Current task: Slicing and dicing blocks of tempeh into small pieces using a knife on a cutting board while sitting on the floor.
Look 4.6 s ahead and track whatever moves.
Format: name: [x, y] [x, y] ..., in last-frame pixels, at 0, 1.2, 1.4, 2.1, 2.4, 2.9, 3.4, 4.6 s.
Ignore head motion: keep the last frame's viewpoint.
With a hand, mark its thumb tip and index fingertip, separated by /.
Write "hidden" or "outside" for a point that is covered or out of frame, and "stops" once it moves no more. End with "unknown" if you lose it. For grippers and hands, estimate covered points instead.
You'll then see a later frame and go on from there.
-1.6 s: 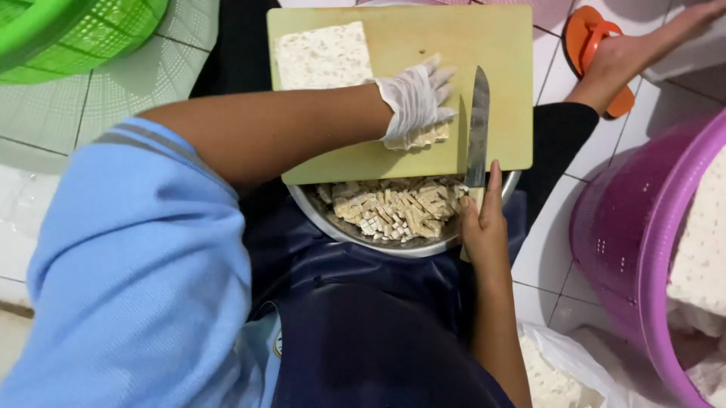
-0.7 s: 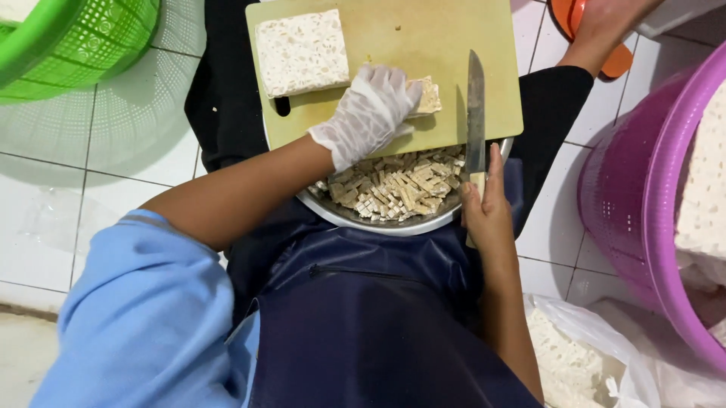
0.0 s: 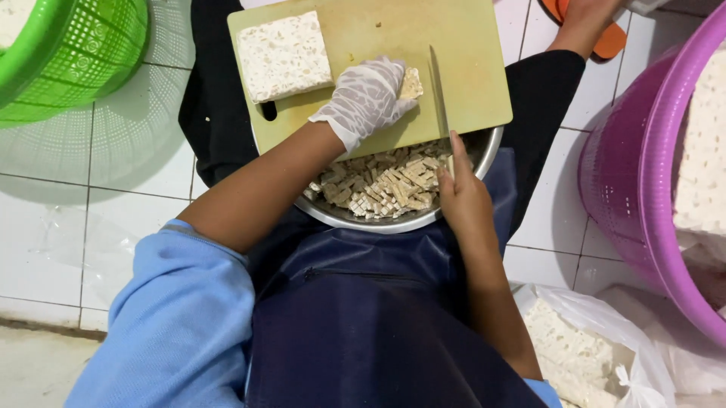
kitchen knife: [444, 116] [419, 108] [418, 109] [409, 101] [402, 107] [400, 109] [398, 108] [383, 106]
stack of tempeh slices: [404, 85] [401, 86] [402, 89] [404, 90] [404, 90] [406, 92] [401, 92] [374, 92]
left hand: [416, 102]/[387, 83] [409, 115]/[379, 80] [406, 108]/[377, 80] [394, 112]/[375, 79] [393, 116]/[380, 88] [392, 121]/[381, 91] [396, 119]/[370, 90] [352, 95]/[334, 67]
right hand: [443, 175]/[453, 133] [428, 173]/[434, 133] [426, 171]/[433, 128] [415, 163]/[424, 118] [409, 157]/[416, 114] [404, 162]/[410, 118] [411, 170]/[413, 125] [397, 172]/[401, 126]

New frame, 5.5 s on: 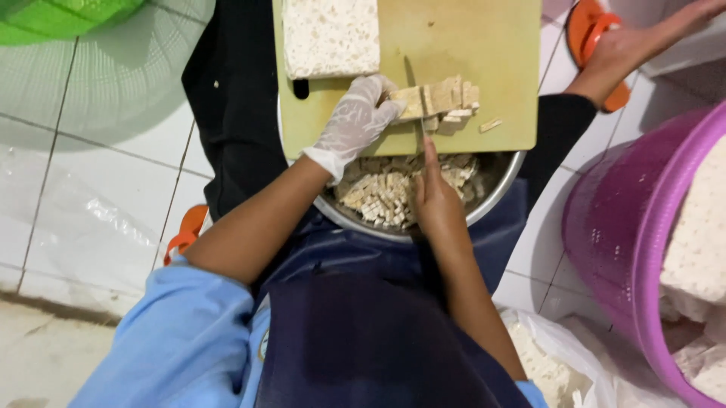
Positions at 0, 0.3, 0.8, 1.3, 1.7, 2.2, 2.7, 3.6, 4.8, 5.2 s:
kitchen knife: [421, 125] [429, 120] [415, 122] [418, 120] [425, 120] [423, 136] [413, 132] [506, 121] [444, 121] [423, 114]
white tempeh block: [331, 36] [331, 36] [331, 36] [331, 36] [331, 36] [331, 36] [331, 36] [331, 36] [377, 95] [380, 96]
stack of tempeh slices: [424, 101] [424, 99] [427, 99] [430, 98] [436, 98] [438, 101] [436, 100] [451, 102] hidden hidden
left hand: [396, 102]/[391, 108] [398, 100]/[388, 105] [396, 100]/[390, 106] [400, 99]/[393, 104] [408, 100]/[401, 94] [409, 102]/[405, 97] [399, 100]/[391, 101] [458, 113]/[444, 64] [398, 147]/[399, 65] [401, 142]/[398, 76]
right hand: [417, 181]/[428, 138] [429, 186]/[442, 142] [414, 182]/[425, 138] [414, 185]/[429, 140] [424, 189]/[436, 138] [426, 183]/[436, 137] [416, 196]/[427, 150] [514, 169]/[519, 142] [447, 187]/[459, 146] [425, 182]/[436, 136]

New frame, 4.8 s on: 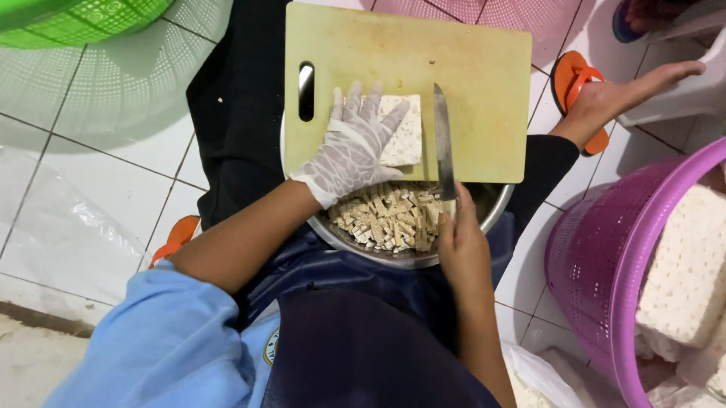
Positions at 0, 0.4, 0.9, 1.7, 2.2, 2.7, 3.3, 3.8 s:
kitchen knife: [445, 159] [426, 151] [423, 155] [418, 154] [415, 154] [418, 155] [410, 144] [407, 152]
left hand: [399, 178]/[406, 103] [401, 174]/[404, 113] [398, 175]/[404, 116] [397, 177]/[402, 118] [398, 177]/[400, 119] [392, 179]/[399, 121] [386, 179]/[394, 125] [388, 179]/[392, 125]
right hand: [443, 221]/[457, 183] [423, 215]/[436, 172] [414, 208]/[426, 165] [417, 207]/[428, 162] [416, 218]/[427, 171] [420, 218]/[432, 173] [403, 203]/[413, 157] [411, 215]/[418, 170]

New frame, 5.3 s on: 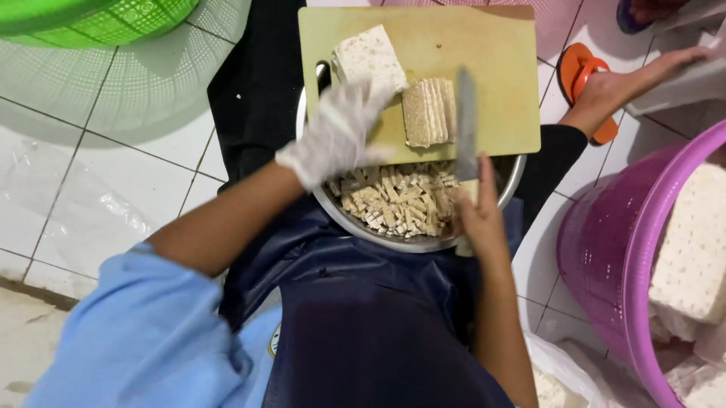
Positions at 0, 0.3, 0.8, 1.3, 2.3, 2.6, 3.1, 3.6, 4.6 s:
kitchen knife: [466, 150] [492, 150] [507, 145] [522, 163] [471, 147] [477, 150] [470, 137] [475, 138] [447, 135]
stack of tempeh slices: [429, 112] [429, 112] [421, 128] [444, 109] [440, 112] stops
left hand: [382, 159]/[393, 86] [335, 158]/[361, 126] [423, 124]/[450, 116] [447, 100]/[438, 94] [440, 136]/[423, 86] [445, 152]/[434, 92] [447, 141]/[430, 91] [442, 141]/[425, 87] [427, 139]/[423, 108]
right hand: [461, 193]/[484, 149] [481, 189]/[505, 156] [492, 184]/[522, 151] [500, 204]/[534, 173] [464, 193]/[479, 157] [470, 190]/[483, 158] [460, 191]/[478, 153] [465, 192]/[483, 154] [441, 181]/[456, 144]

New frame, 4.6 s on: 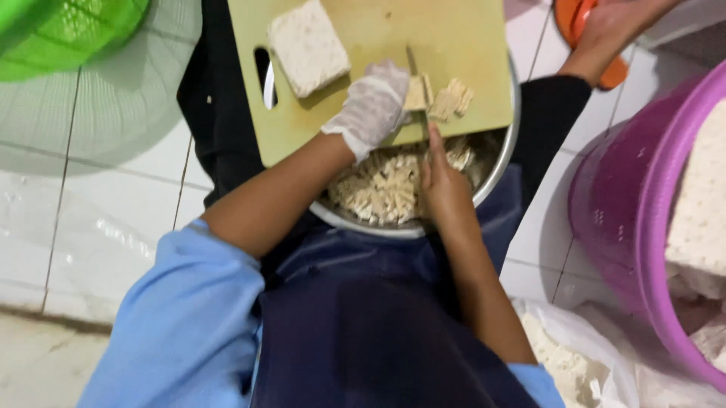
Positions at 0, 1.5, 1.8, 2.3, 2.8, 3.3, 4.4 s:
kitchen knife: [423, 116] [419, 116] [404, 116] [404, 114] [399, 113] [394, 115] [383, 118]
stack of tempeh slices: [417, 94] [415, 95] [414, 93] [410, 90] [406, 95] [403, 93] [409, 91]
left hand: [407, 120]/[398, 87] [389, 96]/[385, 80] [386, 94]/[385, 84] [377, 85]/[375, 89] [371, 91]/[372, 89] [368, 88]/[365, 93] [380, 92]/[372, 84]
right hand: [423, 166]/[433, 124] [421, 176]/[429, 125] [408, 166]/[414, 123] [408, 175]/[414, 122] [405, 176]/[411, 129] [401, 173]/[408, 128] [391, 179]/[395, 131]

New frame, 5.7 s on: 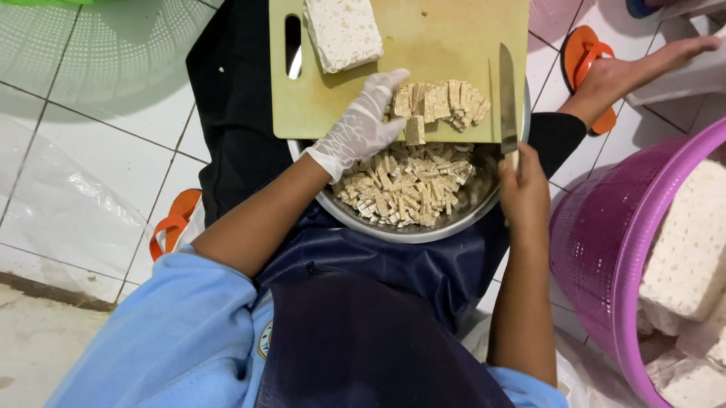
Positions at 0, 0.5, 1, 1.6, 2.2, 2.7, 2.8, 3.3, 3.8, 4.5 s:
kitchen knife: [508, 119] [469, 130] [464, 112] [488, 171] [607, 184] [539, 187] [532, 192] [525, 202] [531, 200] [463, 186]
stack of tempeh slices: [440, 103] [433, 125] hidden hidden hidden hidden hidden hidden hidden hidden
small tempeh end piece: [400, 102] [377, 98] [363, 94] [397, 93] [522, 147] [531, 177] [534, 180] [534, 181] [540, 202] [470, 205]
left hand: [406, 123]/[409, 71] [381, 113]/[392, 67] [380, 117]/[378, 69] [415, 111]/[413, 65] [536, 151]/[537, 115] [550, 184]/[561, 162] [538, 182]/[553, 161] [531, 192]/[555, 166] [538, 208]/[564, 199] [463, 202]/[467, 196]
right hand: [508, 166]/[515, 144] [503, 162]/[493, 139] [501, 151]/[485, 123] [493, 221]/[502, 198] [538, 225]/[613, 186] [516, 245]/[555, 191] [513, 244]/[560, 194] [509, 246]/[551, 197] [511, 249]/[555, 199] [461, 224]/[474, 187]

